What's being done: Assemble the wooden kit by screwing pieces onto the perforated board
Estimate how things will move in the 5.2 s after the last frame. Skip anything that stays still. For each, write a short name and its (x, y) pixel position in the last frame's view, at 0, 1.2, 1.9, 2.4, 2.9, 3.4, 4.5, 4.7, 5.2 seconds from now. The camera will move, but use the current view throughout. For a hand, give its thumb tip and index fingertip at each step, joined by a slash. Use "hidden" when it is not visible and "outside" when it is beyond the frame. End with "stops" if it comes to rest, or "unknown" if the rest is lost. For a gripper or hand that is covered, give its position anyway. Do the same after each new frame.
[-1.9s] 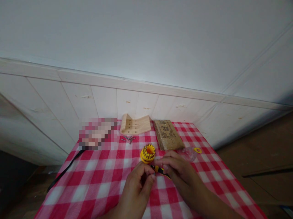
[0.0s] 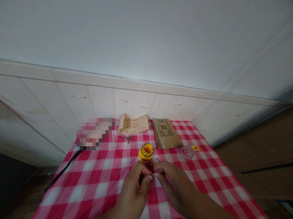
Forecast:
metal screwdriver bit: (154, 175) (154, 175) (155, 176) (154, 165) (154, 156) (156, 144) (152, 142) hidden hidden
right hand: (158, 173)/(154, 177) (162, 176)/(154, 177) (159, 176)/(153, 177) (159, 175)/(153, 177) (166, 166)/(153, 162) (159, 140)/(156, 140) (156, 142)/(149, 142) (150, 140)/(146, 142) (147, 142)/(143, 145)

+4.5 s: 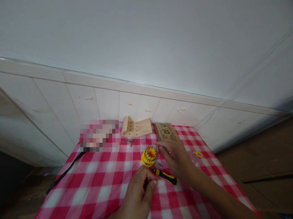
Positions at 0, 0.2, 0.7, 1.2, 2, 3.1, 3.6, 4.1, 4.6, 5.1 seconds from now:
metal screwdriver bit: hidden hidden hidden (157, 153) (159, 176) (157, 177) (156, 177) (158, 178) (169, 153) (157, 148)
right hand: (160, 147)/(153, 146) (155, 145)/(151, 146) (151, 146)/(147, 149) (162, 153)/(157, 157) (162, 175)/(156, 173) (164, 177)/(159, 177) (162, 178)/(156, 178) (164, 180)/(157, 180) (176, 153)/(168, 153) (158, 144)/(156, 146)

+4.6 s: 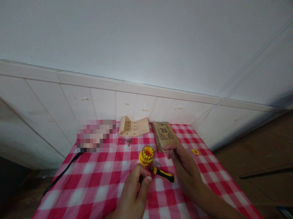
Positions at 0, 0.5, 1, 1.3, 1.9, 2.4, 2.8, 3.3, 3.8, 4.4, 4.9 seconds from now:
long metal screw: hidden hidden hidden hidden hidden hidden (157, 179) (156, 178) (155, 181) (157, 182) (137, 159)
metal screwdriver bit: (165, 151) (154, 146) (151, 145) (150, 146) hidden hidden hidden hidden hidden hidden hidden
metal screwdriver bit: hidden hidden hidden hidden hidden hidden hidden (161, 178) (159, 181) (160, 182) (157, 195)
left hand: (149, 173)/(148, 182) (150, 174)/(149, 182) (150, 175)/(149, 183) (150, 176)/(149, 183) (151, 176)/(151, 183) (158, 180)/(158, 186) (157, 179)/(155, 184) (156, 179)/(158, 183) (155, 179)/(158, 184) (154, 181)/(155, 189) (142, 158)/(141, 161)
right hand: (172, 150)/(164, 151) (155, 143)/(153, 145) (154, 145)/(151, 147) (153, 144)/(151, 147) (166, 148)/(162, 150) (162, 163)/(160, 168) (163, 165)/(159, 169) (164, 177)/(158, 178) (164, 180)/(159, 177) (164, 180)/(160, 177) (164, 197)/(155, 198)

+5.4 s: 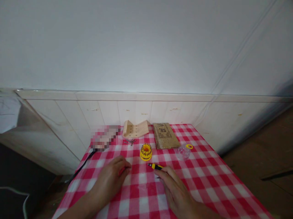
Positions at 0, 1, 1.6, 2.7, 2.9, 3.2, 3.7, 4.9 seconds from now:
black and yellow screwdriver handle: (158, 168) (159, 168) (157, 172) (161, 175) (159, 176) (159, 176) (158, 179) (168, 171)
metal screwdriver bit: (157, 178) (143, 172) (143, 170) (144, 173) (142, 174) (142, 174) (142, 175) (152, 170)
left hand: (130, 165)/(131, 169) (140, 171)/(145, 179) (140, 169)/(144, 176) (132, 169)/(135, 177) (136, 171)/(136, 177) (136, 171)/(136, 176) (135, 171)/(136, 178) (140, 161)/(140, 153)
right hand: (166, 181)/(153, 172) (163, 171)/(156, 167) (161, 174)/(155, 172) (165, 177)/(158, 174) (164, 178)/(157, 173) (165, 178)/(157, 174) (164, 182)/(156, 178) (186, 149)/(190, 139)

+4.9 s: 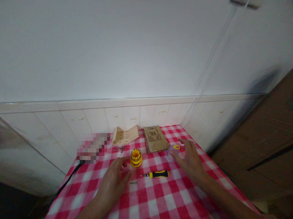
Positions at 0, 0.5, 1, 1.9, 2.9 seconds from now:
clear plastic cover with yellow top: (174, 150) (154, 146) (135, 148) hidden (143, 150)
left hand: (129, 168)/(130, 160) (137, 163)/(135, 152) (136, 164)/(136, 157) (132, 160)/(133, 156) (136, 166)/(132, 158)
right hand: (173, 150)/(176, 140) (157, 145)/(157, 135) (135, 149)/(132, 140) unknown

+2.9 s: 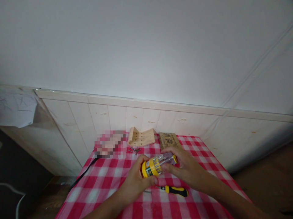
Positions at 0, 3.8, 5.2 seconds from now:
yellow screwdriver bit holder: (151, 168) (161, 135) (161, 135)
clear plastic cover with yellow top: (166, 161) (161, 127) (161, 127)
black and yellow screwdriver handle: (175, 190) (184, 180) hidden
metal screwdriver bit: (157, 187) (170, 168) hidden
right hand: (163, 165)/(162, 156) (185, 182)/(181, 181) (140, 155)/(134, 156)

